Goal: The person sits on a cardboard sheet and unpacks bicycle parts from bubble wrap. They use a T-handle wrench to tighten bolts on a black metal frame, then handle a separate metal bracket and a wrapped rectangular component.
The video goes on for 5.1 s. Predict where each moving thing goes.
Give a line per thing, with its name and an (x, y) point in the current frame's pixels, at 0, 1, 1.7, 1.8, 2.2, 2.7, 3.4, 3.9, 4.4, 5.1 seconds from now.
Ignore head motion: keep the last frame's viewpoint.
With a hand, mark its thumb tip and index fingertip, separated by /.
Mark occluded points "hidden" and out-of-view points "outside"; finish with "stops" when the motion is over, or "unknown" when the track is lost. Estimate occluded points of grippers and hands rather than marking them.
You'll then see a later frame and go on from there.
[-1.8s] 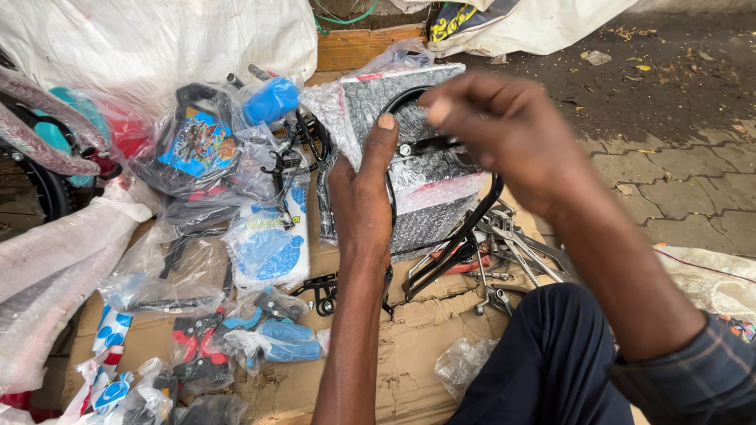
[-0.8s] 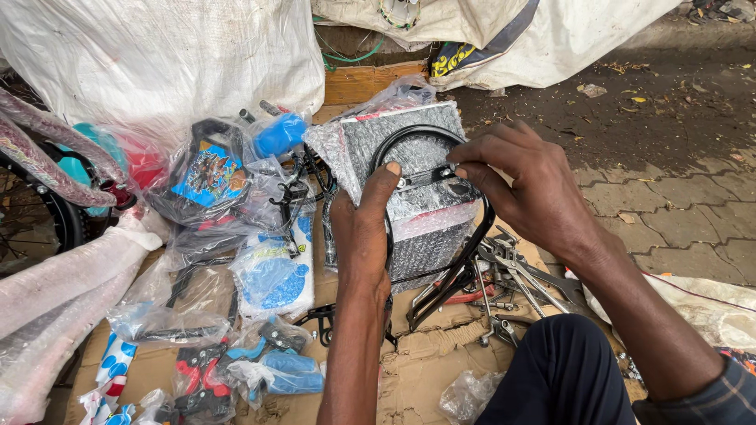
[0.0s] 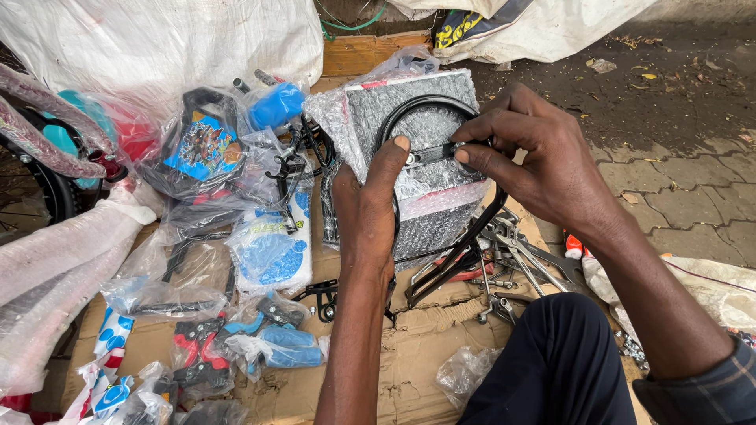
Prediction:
black metal bicycle rack with bubble-wrapped pads: (423, 172) (427, 171) (423, 173) (424, 177) (421, 169) (436, 182) (413, 204) (396, 189) (327, 236) (300, 293)
small silver nut: (455, 148) (461, 145) (453, 148) (450, 154) (446, 147) (470, 153) (445, 172) (436, 157) hidden hidden
left hand: (403, 146)/(392, 141) (403, 143)/(394, 142) (405, 143)/(393, 142) (403, 145)/(395, 141) (400, 144)/(383, 145) (374, 144)/(366, 161) (371, 187)/(372, 181) (362, 176)/(340, 152) (365, 200)/(301, 176) (386, 261)/(350, 240)
right hand: (461, 163)/(462, 137) (463, 169)/(468, 144) (462, 158)/(466, 140) (457, 153)/(469, 148) (453, 148)/(475, 143) (479, 165)/(477, 144) (486, 223)/(490, 179) (446, 166)/(447, 144) (411, 218)/(392, 197) (388, 280)/(388, 277)

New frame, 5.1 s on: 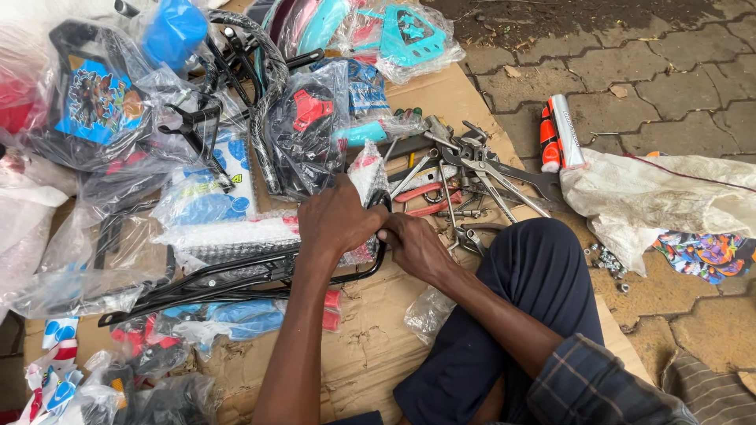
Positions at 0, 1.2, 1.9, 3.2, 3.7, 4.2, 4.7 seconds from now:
black metal bicycle rack with bubble-wrapped pads: (289, 250) (276, 251) (253, 252) (230, 254) (235, 255) (233, 252) (228, 250)
Y-shaped socket wrench: (478, 168) (507, 129) (415, 249) (397, 243) (406, 240) (399, 242) (396, 230)
left hand: (378, 214)/(339, 192) (368, 246)/(325, 176) (354, 249)/(303, 183) (351, 244)/(293, 185) (352, 245)/(293, 189) (356, 237)/(295, 186) (350, 232)/(290, 179)
right hand: (383, 234)/(384, 230) (510, 121)/(516, 126) (402, 258)/(404, 250) (403, 254)/(414, 254) (402, 229)/(395, 240) (398, 235)/(397, 236) (395, 255)/(408, 231)

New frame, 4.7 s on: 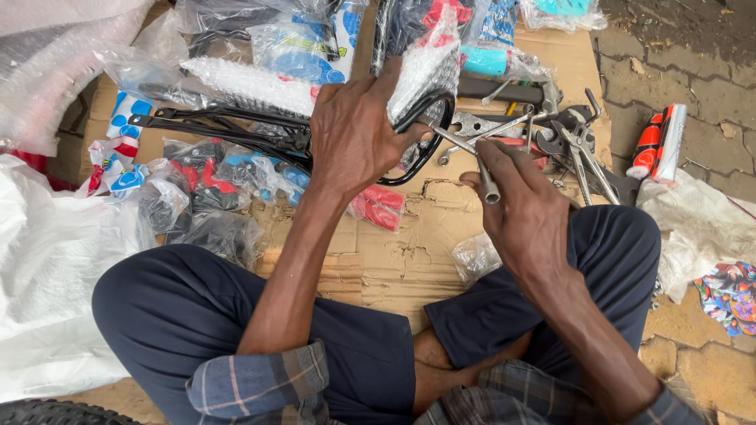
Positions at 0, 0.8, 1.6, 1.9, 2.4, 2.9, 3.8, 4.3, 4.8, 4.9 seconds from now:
Y-shaped socket wrench: (480, 153) (480, 161) (479, 165) (490, 184) (479, 173) (477, 174) (473, 181) (473, 179) (444, 184) (443, 184)
left hand: (441, 137)/(395, 61) (439, 138)/(399, 65) (443, 139)/(396, 60) (425, 130)/(393, 59) (423, 136)/(393, 61) (423, 135)/(392, 64) (425, 133)/(396, 62) stops
right hand: (480, 174)/(498, 156) (502, 142)/(487, 156) (495, 146)/(477, 160) (490, 181)/(485, 186) (471, 188)/(478, 165) (482, 197)/(485, 156) (480, 190)/(516, 168) (480, 165)/(458, 203) (464, 192)/(456, 181) (458, 202)/(435, 183)

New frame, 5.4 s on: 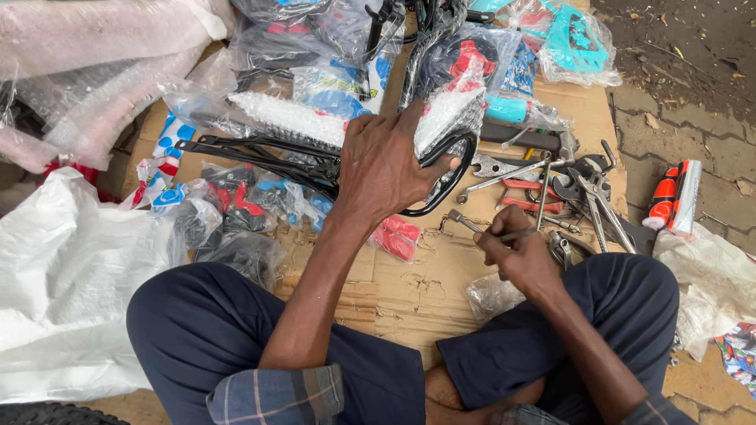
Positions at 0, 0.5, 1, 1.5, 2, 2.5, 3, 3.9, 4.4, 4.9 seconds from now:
black metal bicycle rack with bubble-wrapped pads: (340, 148) (343, 149) (343, 150) (343, 144) (342, 146) (339, 149) (379, 4) (461, 104) (432, 101) (417, 117)
Y-shaped socket wrench: (487, 234) (484, 215) (478, 213) (488, 214) (483, 216) (477, 226) (497, 242) (485, 256) stops
left hand: (455, 164)/(419, 107) (450, 171)/(421, 116) (444, 170)/(424, 113) (446, 168)/(425, 114) (451, 169)/(428, 122) (448, 164)/(420, 108) outside (458, 219)/(477, 254) (377, 104)/(384, 102) (355, 100)/(356, 109)
right hand: (479, 237)/(485, 229) (486, 224)/(470, 189) (469, 194)/(457, 204) (471, 209)/(473, 187) (459, 199)/(465, 218) (463, 219)/(462, 232) (513, 201)/(487, 182) outside outside (468, 70)/(452, 80)

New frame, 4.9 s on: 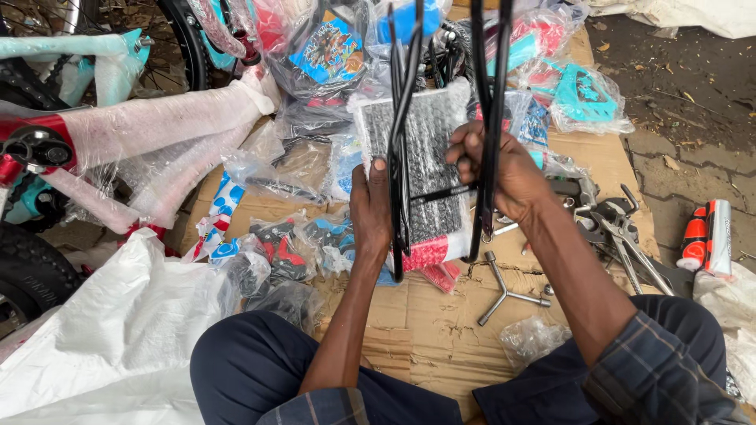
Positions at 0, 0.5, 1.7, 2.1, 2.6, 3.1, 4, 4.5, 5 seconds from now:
left hand: (377, 161)/(377, 166) (435, 188)/(393, 161) (418, 183)/(391, 160) (400, 176)/(387, 162) (425, 181)/(396, 169) (394, 175)/(395, 162) (405, 181)/(391, 166) (415, 194)/(394, 172) (416, 186)/(393, 169)
right hand: (469, 132)/(457, 140) (454, 187)/(435, 167) (438, 172)/(449, 162) (464, 190)/(444, 162) (450, 163)/(451, 157) (426, 186)/(408, 165) (429, 203)/(409, 189) (423, 181)/(423, 160) (419, 178)/(422, 167)

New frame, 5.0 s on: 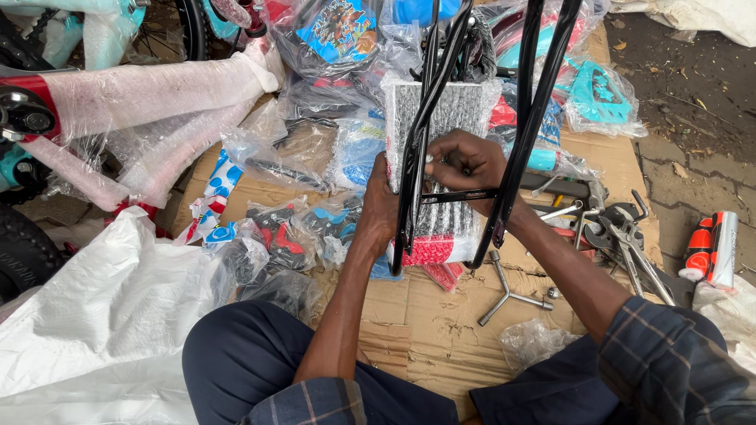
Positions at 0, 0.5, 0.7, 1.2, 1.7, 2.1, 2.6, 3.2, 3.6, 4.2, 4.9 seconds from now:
black metal bicycle rack with bubble-wrapped pads: (442, 170) (456, 166) (455, 163) (453, 163) (451, 161) (439, 162) (437, 160) (433, 160) (402, 149) (415, 156) (419, 153)
left hand: (426, 178)/(402, 159) (413, 191)/(422, 158) (409, 191)/(425, 164) (404, 188)/(424, 164) (422, 183)/(418, 160) (427, 157)/(393, 113) (431, 157)/(419, 140) (424, 159)/(418, 154) (381, 146)/(381, 143) (405, 159)/(400, 159) (408, 159)/(403, 160)
right hand: (431, 170)/(434, 159) (532, 109)/(500, 109) (502, 101)/(507, 78) (502, 91)/(507, 89) (492, 89)/(509, 88) (474, 89)/(485, 113) (475, 85)/(481, 131) (470, 89)/(479, 119) (539, 170)/(538, 153) (431, 192)/(429, 182) (418, 197)/(422, 182)

